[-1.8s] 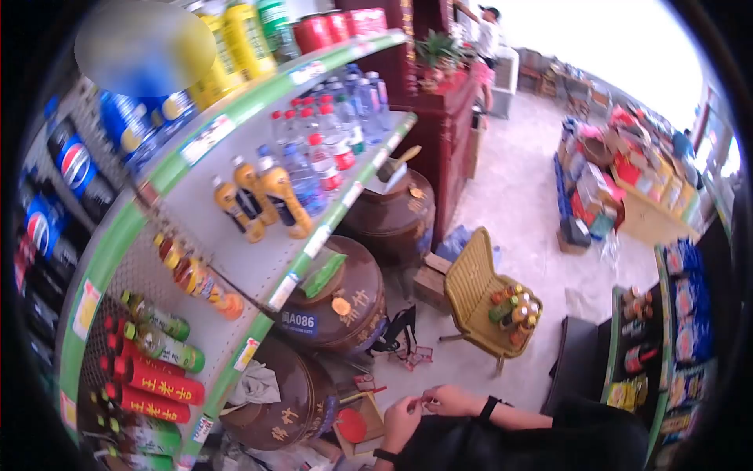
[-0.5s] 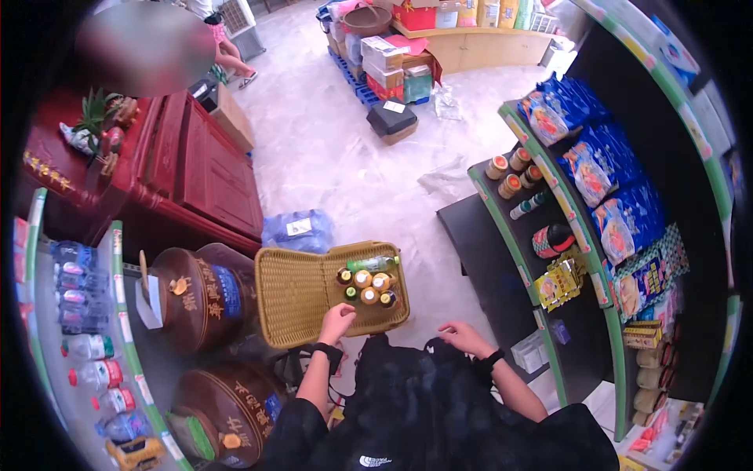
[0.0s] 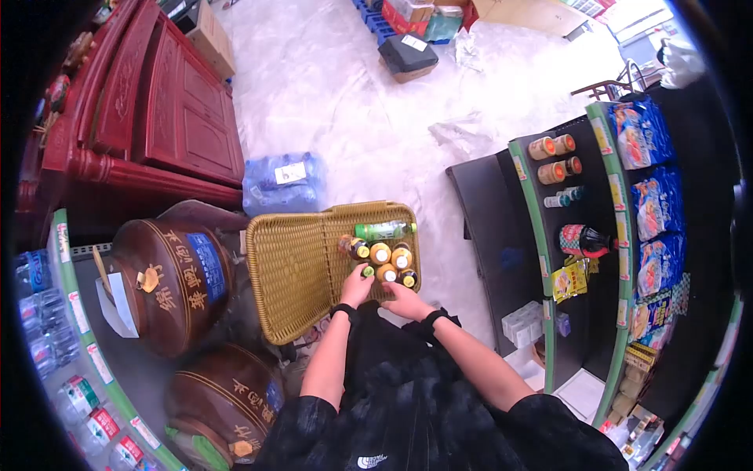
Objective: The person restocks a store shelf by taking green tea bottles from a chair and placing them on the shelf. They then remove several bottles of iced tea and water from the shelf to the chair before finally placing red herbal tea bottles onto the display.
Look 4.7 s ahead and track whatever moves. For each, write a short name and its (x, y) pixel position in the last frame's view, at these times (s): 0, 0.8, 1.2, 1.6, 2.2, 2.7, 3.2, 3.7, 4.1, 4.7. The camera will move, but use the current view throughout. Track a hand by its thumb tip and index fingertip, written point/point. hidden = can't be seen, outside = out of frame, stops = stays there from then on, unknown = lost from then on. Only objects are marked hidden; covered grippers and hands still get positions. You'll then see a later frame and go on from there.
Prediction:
green tea bottle: (367, 272) (351, 286) (348, 324) (412, 360) (477, 416) outside outside outside outside outside
left hand: (372, 277)/(365, 265) (356, 295)/(350, 294) (363, 347)/(349, 341) (453, 408)/(431, 402) (491, 470)/(473, 470) outside outside outside outside outside
right hand: (383, 306)/(383, 285) (358, 311)/(355, 295) (369, 342)/(358, 328) (424, 378)/(410, 345) (458, 433)/(447, 420) outside outside outside outside outside

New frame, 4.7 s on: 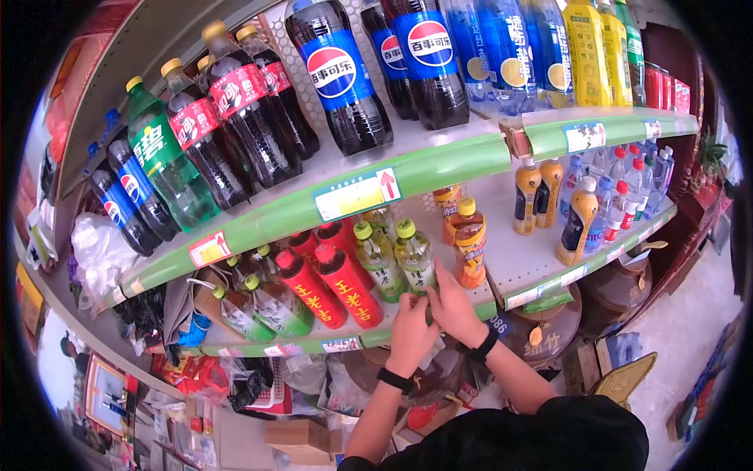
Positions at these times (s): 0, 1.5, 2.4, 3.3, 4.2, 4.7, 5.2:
green tea bottle: (415, 259) (418, 228) stops
left hand: (436, 316)/(428, 296) (442, 304)/(434, 279) outside outside (625, 440)/(624, 428) (620, 435)/(623, 429) (619, 425)/(615, 419)
right hand: (431, 293)/(439, 260) (441, 305)/(439, 286) outside outside (636, 430)/(634, 430) (623, 429)/(624, 428) (627, 419)/(621, 421)

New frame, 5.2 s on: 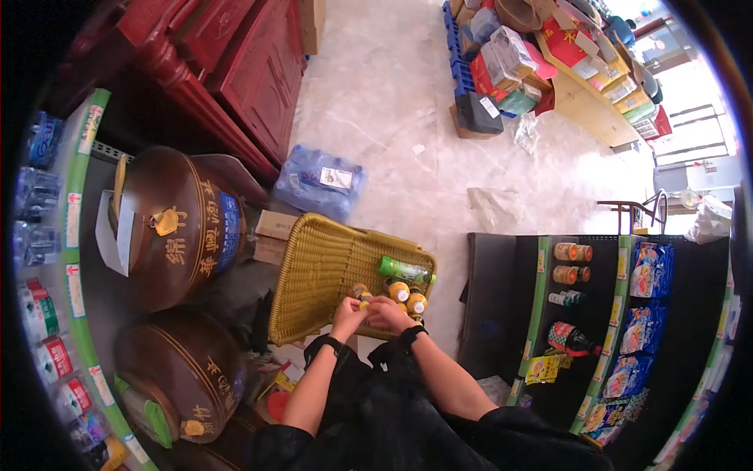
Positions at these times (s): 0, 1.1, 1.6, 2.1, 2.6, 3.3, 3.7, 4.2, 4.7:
iced tea bottle with yellow cap: (361, 296) (405, 438) outside outside outside outside hidden hidden hidden
left hand: (368, 310)/(358, 303) outside outside outside outside unknown
right hand: (367, 306)/(366, 301) (407, 429)/(406, 413) (389, 470)/(373, 464) outside outside outside outside outside/(123, 468) (115, 456)/(110, 448)

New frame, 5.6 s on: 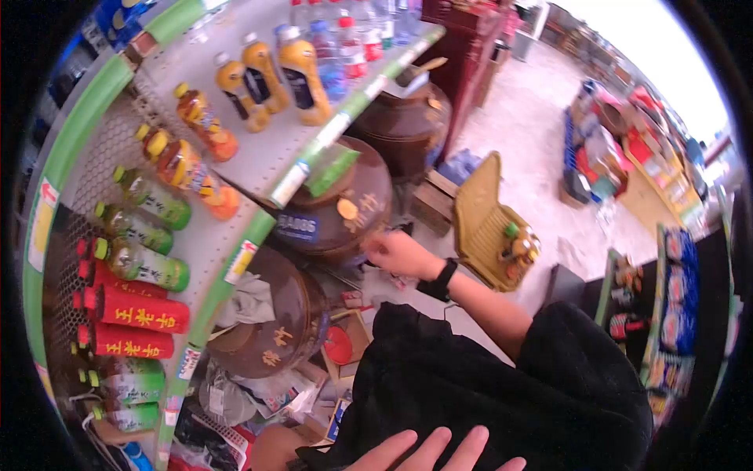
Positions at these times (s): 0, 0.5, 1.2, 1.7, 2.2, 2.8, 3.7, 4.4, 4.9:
iced tea bottle with yellow cap: (522, 266) (522, 266) (522, 266) (522, 266) (522, 266) (522, 266) (534, 267) (568, 295) (513, 331)
left hand: outside/(515, 452) (563, 449)/(588, 438) unknown
right hand: (375, 258)/(373, 252) (514, 380)/(515, 380) (552, 354)/(551, 356) (556, 345)/(554, 347) (549, 269)/(546, 270) (533, 256)/(534, 255) (539, 259)/(540, 264) (581, 300)/(581, 292) (531, 351)/(524, 335)

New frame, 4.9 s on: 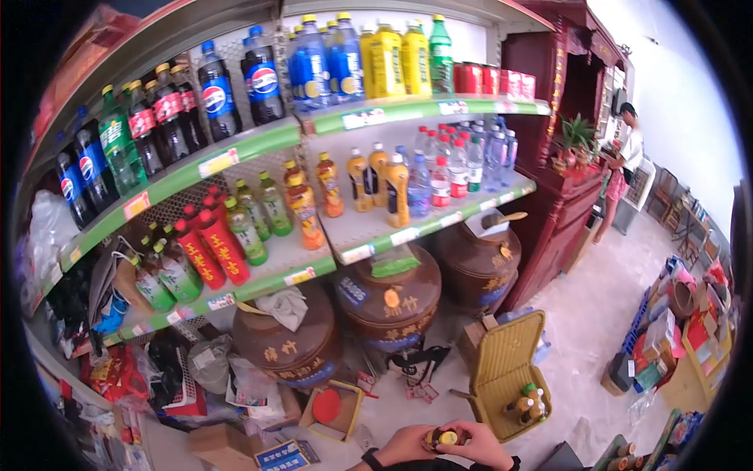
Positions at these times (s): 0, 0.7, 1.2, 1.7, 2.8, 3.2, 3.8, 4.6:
iced tea bottle with yellow cap: (446, 438) (322, 340) (330, 220) (331, 204) stops
left hand: (437, 454)/(442, 434) (327, 348)/(323, 336) (310, 247)/(297, 228) (312, 232)/(302, 227) (298, 206)/(306, 207) (301, 208)/(308, 210) (294, 209)/(303, 213) (277, 242)/(282, 238)
right hand: (439, 447)/(443, 433) (330, 361)/(333, 338) (323, 244)/(330, 228) (330, 225)/(340, 215) (332, 206)/(335, 198) (326, 203)/(327, 193) (324, 201)/(323, 193) (322, 202)/(323, 186)

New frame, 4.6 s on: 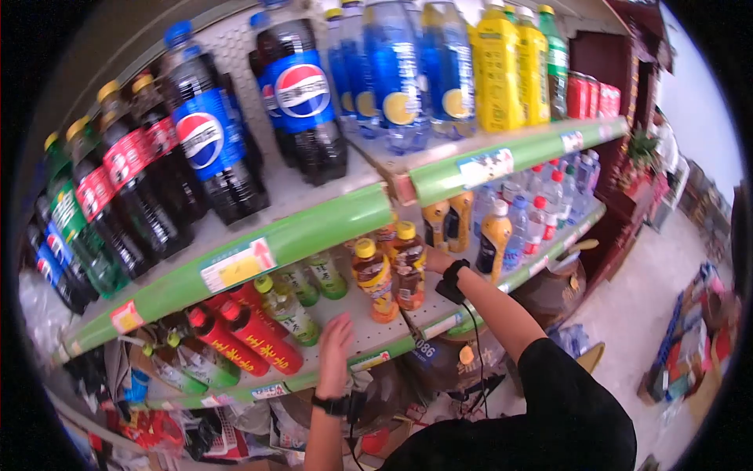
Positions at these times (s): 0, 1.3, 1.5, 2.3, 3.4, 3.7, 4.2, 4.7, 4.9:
orange milk tea bottle with white cap: hidden (575, 435) (575, 435) (575, 435) (575, 434) (580, 434) (587, 470) outside outside
left hand: (338, 327)/(343, 316) outside outside (578, 442)/(576, 436) (575, 439)/(574, 436) (581, 442)/(579, 436) outside/(600, 466) outside outside
right hand: (394, 265)/(389, 236) outside outside (586, 467)/(584, 465) (578, 437)/(574, 436) (585, 438)/(578, 438) outside/(583, 461) outside outside

